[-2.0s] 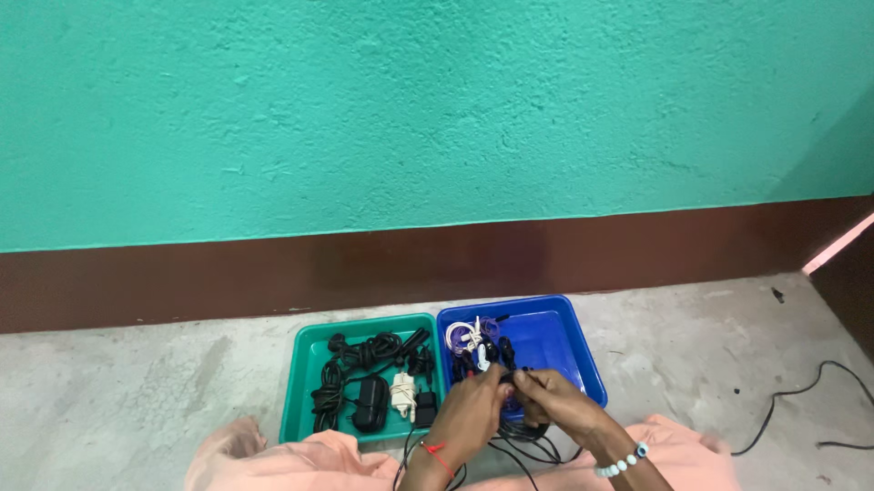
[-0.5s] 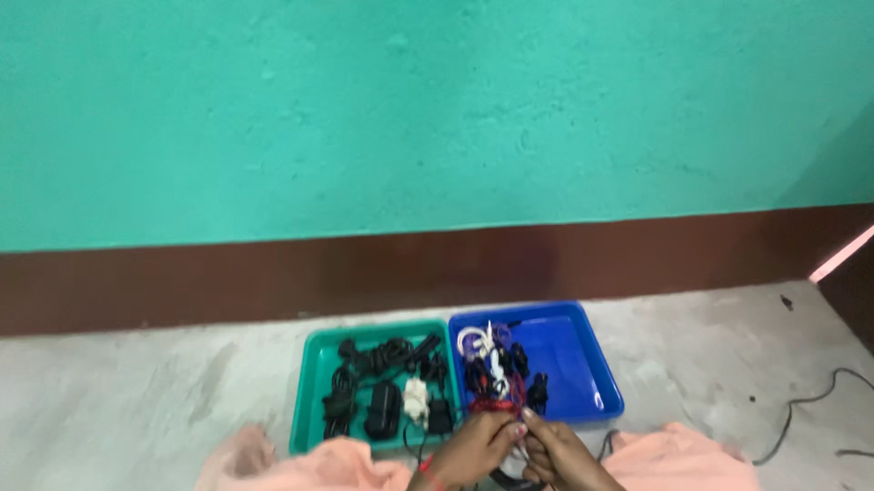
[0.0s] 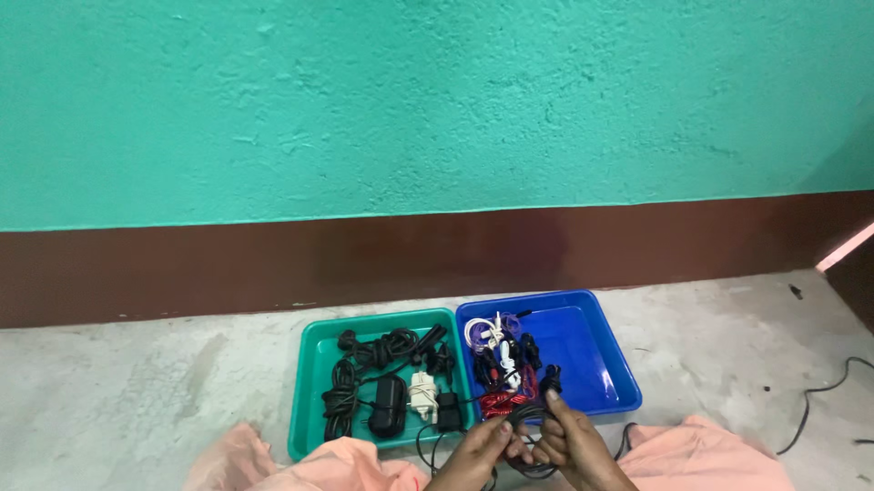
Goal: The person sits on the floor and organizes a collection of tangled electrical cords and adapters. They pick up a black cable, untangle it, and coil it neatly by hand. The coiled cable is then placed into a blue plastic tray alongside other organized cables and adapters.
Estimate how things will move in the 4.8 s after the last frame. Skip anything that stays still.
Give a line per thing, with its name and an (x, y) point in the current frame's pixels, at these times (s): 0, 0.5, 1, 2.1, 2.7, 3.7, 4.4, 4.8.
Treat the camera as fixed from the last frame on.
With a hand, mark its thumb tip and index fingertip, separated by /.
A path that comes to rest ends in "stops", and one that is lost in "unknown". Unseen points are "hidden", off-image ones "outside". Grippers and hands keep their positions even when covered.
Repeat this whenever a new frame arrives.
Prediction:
long black cable: (530, 439) (528, 422) (519, 455) (525, 414) (518, 398) (520, 422) (517, 399) (527, 443)
left hand: (509, 423)/(528, 433) (505, 400)/(522, 418) (509, 427)/(506, 447) (504, 401)/(506, 389) (502, 386)/(508, 366) (517, 404)/(511, 384) (497, 396)/(501, 382) (513, 426)/(501, 423)
right hand: (553, 391)/(569, 430) (556, 377)/(562, 417) (524, 397)/(524, 442) (530, 367)/(544, 402) (549, 357)/(537, 392) (537, 379)/(539, 411) (558, 367)/(549, 400) (547, 391)/(533, 438)

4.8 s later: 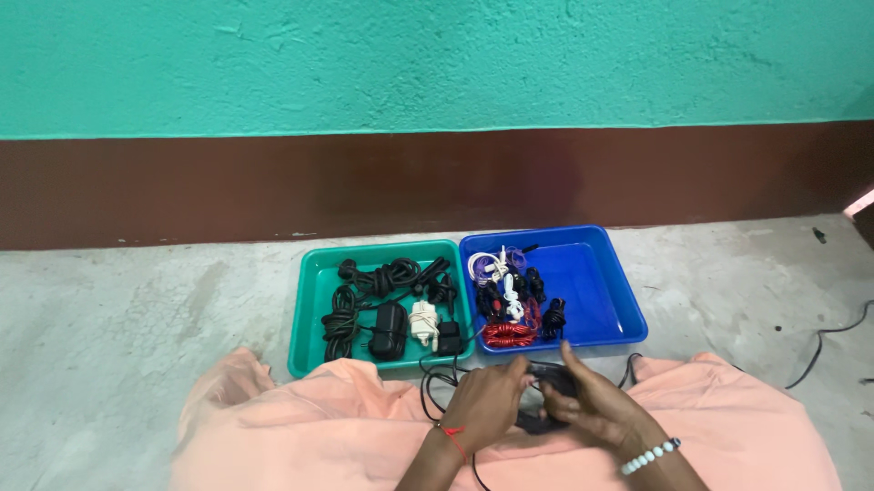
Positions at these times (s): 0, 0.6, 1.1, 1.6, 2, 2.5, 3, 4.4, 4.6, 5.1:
long black cable: (544, 397) (536, 367) (535, 365) (538, 416) (537, 359) (536, 355) (537, 382) (533, 364) (536, 392) (534, 370)
left hand: (529, 380)/(516, 376) (530, 355)/(524, 350) (514, 354)/(516, 352) (528, 396)/(516, 394) (531, 358)/(525, 357) (512, 340)/(513, 361) (526, 357)/(521, 376) (508, 344)/(513, 366) (522, 364)/(518, 380) (523, 352)/(523, 367)
right hand: (564, 345)/(549, 391) (566, 323)/(567, 359) (573, 326)/(559, 366) (529, 365)/(543, 401) (572, 310)/(582, 352) (572, 316)/(566, 354) (554, 335)/(566, 369) (565, 325)/(553, 358) (554, 334)/(546, 377) (562, 327)/(563, 356)

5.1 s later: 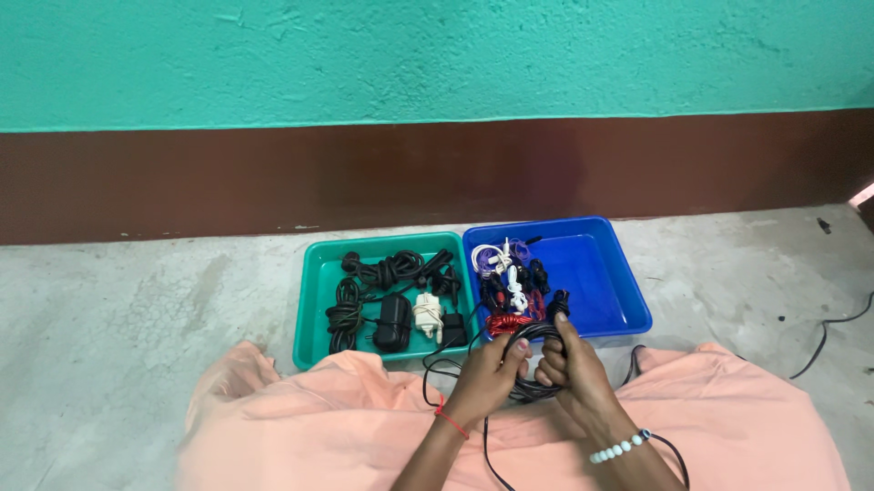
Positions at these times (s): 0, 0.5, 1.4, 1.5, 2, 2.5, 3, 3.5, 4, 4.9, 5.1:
long black cable: (534, 360) (536, 344) (530, 355) (528, 364) (527, 375) (535, 363) (569, 331) (541, 349) (530, 375) (520, 355) (529, 360)
left hand: (523, 341)/(524, 357) (520, 336)/(527, 343) (506, 342)/(507, 349) (509, 344)/(511, 345) (518, 351)/(525, 364) (525, 346)/(524, 367) (517, 334)/(524, 348) (521, 389)/(524, 387) (519, 356)/(520, 353) (516, 379)/(518, 384) (521, 373)/(507, 373)
right hand: (563, 317)/(563, 346) (579, 312)/(566, 343) (532, 400)/(545, 299) (537, 421)/(524, 312) (548, 376)/(526, 328) (543, 363)/(538, 335) (540, 345)/(555, 358) (570, 354)/(565, 346) (560, 362)/(555, 355) (545, 360)/(542, 361) (546, 353)/(547, 356)

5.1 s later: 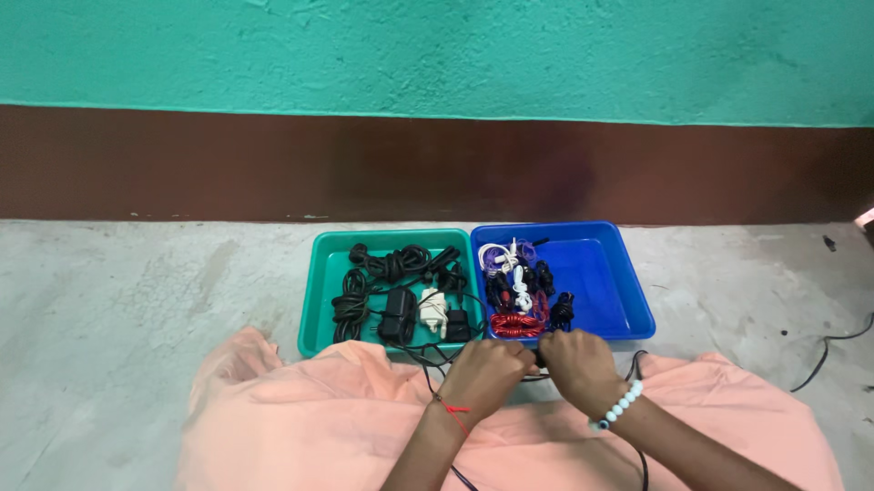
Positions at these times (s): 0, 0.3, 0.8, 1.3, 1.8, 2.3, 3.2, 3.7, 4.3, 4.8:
long black cable: (539, 359) (546, 371) (546, 370) (537, 317) (508, 329) (504, 339) (541, 344) (531, 336) (517, 329) (525, 333)
left hand: (532, 371)/(518, 370) (548, 383)/(524, 375) (546, 346)/(551, 350) (531, 330)/(536, 331) (504, 336)/(509, 347) (512, 331)/(506, 372) (531, 342)/(531, 360) (522, 329)/(512, 349) (509, 336)/(511, 358) (524, 332)/(523, 350)
right hand: (556, 353)/(557, 356) (562, 370)/(568, 373) (563, 374)/(552, 358) (525, 343)/(532, 350) (523, 345)/(517, 329) (527, 342)/(526, 335) (572, 333)/(539, 359) (538, 345)/(531, 361) (520, 348)/(536, 341) (531, 357)/(518, 345)

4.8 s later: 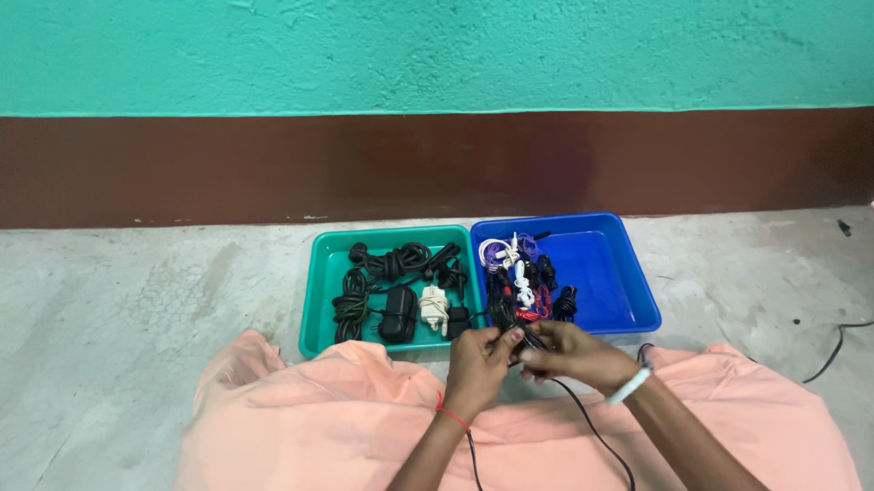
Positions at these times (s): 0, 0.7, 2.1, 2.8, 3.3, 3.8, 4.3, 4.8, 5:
long black cable: (519, 331) (534, 340) (505, 332) (516, 343) (518, 334) (514, 337) (493, 316) (422, 290) (434, 287)
left hand: (518, 331)/(518, 348) (530, 347)/(534, 351) (502, 323)/(508, 353) (519, 339)/(516, 364) (509, 335)/(514, 363) (510, 337)/(515, 358) (485, 312)/(495, 336) (409, 292)/(430, 312) (431, 292)/(447, 313)
right hand: (526, 356)/(513, 343) (563, 349)/(526, 361) (527, 351)/(520, 324) (539, 355)/(524, 357) (523, 354)/(528, 337) (519, 350)/(527, 331) (540, 345)/(528, 337) (534, 388)/(546, 396) (533, 392)/(542, 395)

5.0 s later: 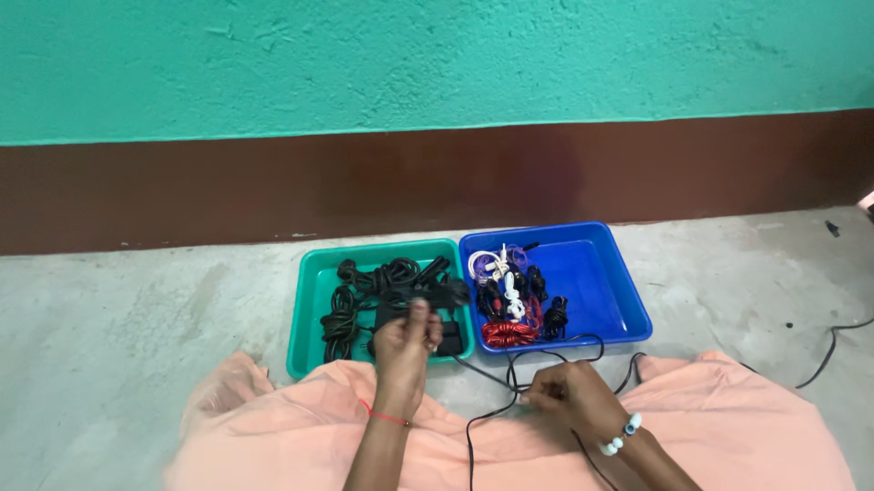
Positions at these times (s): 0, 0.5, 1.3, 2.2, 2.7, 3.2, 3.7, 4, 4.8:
long black cable: (423, 297) (502, 347) (500, 335) (488, 348) (500, 354) (505, 342) (500, 346) (492, 349) (506, 340)
left hand: (420, 303)/(437, 324) (502, 353)/(504, 356) (489, 342)/(493, 367) (483, 335)/(490, 359) (505, 352)/(503, 371) (499, 349)/(498, 376) (489, 352)/(500, 376) (486, 341)/(490, 373) (498, 348)/(501, 374)
right hand: (526, 401)/(535, 404) (541, 339)/(511, 346) (512, 344)/(514, 324) (510, 368)/(501, 352) (541, 349)/(513, 368) (521, 362)/(516, 344) (527, 366)/(515, 340) (519, 373)/(501, 350) (520, 356)/(513, 342)

